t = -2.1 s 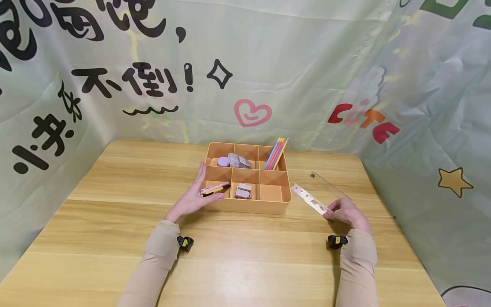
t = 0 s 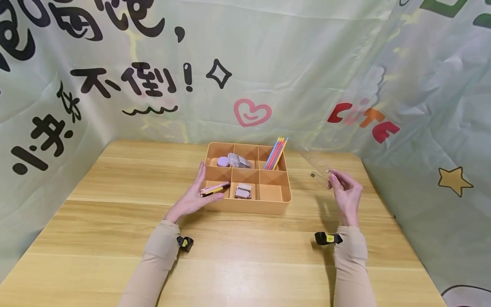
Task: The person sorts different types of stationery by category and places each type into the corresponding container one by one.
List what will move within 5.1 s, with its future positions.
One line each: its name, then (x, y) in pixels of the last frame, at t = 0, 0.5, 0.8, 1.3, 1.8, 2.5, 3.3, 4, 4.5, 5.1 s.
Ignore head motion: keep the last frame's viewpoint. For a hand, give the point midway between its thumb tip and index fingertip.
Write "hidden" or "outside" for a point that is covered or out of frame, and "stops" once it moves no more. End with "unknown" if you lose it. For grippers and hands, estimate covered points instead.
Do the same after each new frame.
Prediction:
clear patterned ruler: (317, 165) (302, 165) (296, 172) (290, 180) (285, 185) (281, 190) stops
right hand: (335, 172) (326, 171) (324, 170) (317, 171) (311, 172) (301, 175) (298, 176) (303, 173) (318, 175) (329, 182)

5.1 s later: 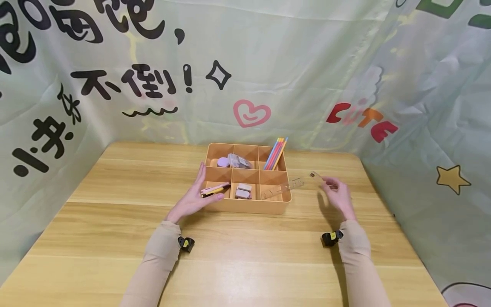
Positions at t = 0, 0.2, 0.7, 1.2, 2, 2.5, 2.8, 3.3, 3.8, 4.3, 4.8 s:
clear ruler with dark sticker: (328, 187) (328, 187) (328, 187) (328, 187) (330, 188) (330, 186) (330, 186) (330, 183) (333, 178) (326, 169) (321, 159)
right hand: (328, 182) (332, 183) (345, 188) (351, 193) (351, 198) (348, 199) (349, 200) (348, 199) (347, 193) (342, 182) (344, 170)

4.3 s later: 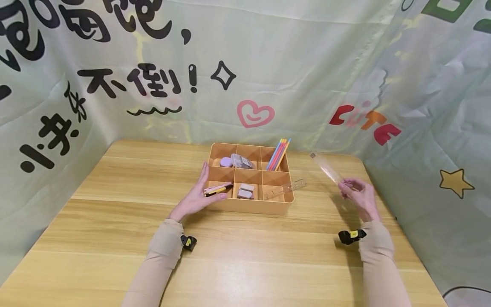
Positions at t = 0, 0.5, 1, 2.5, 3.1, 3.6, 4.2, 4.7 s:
clear ruler with dark sticker: (329, 171) (325, 160) (319, 157) (289, 176) (284, 178) (282, 181) stops
right hand: (344, 184) (346, 172) (344, 164) (312, 170) (302, 170) (298, 172) (297, 171) (314, 170)

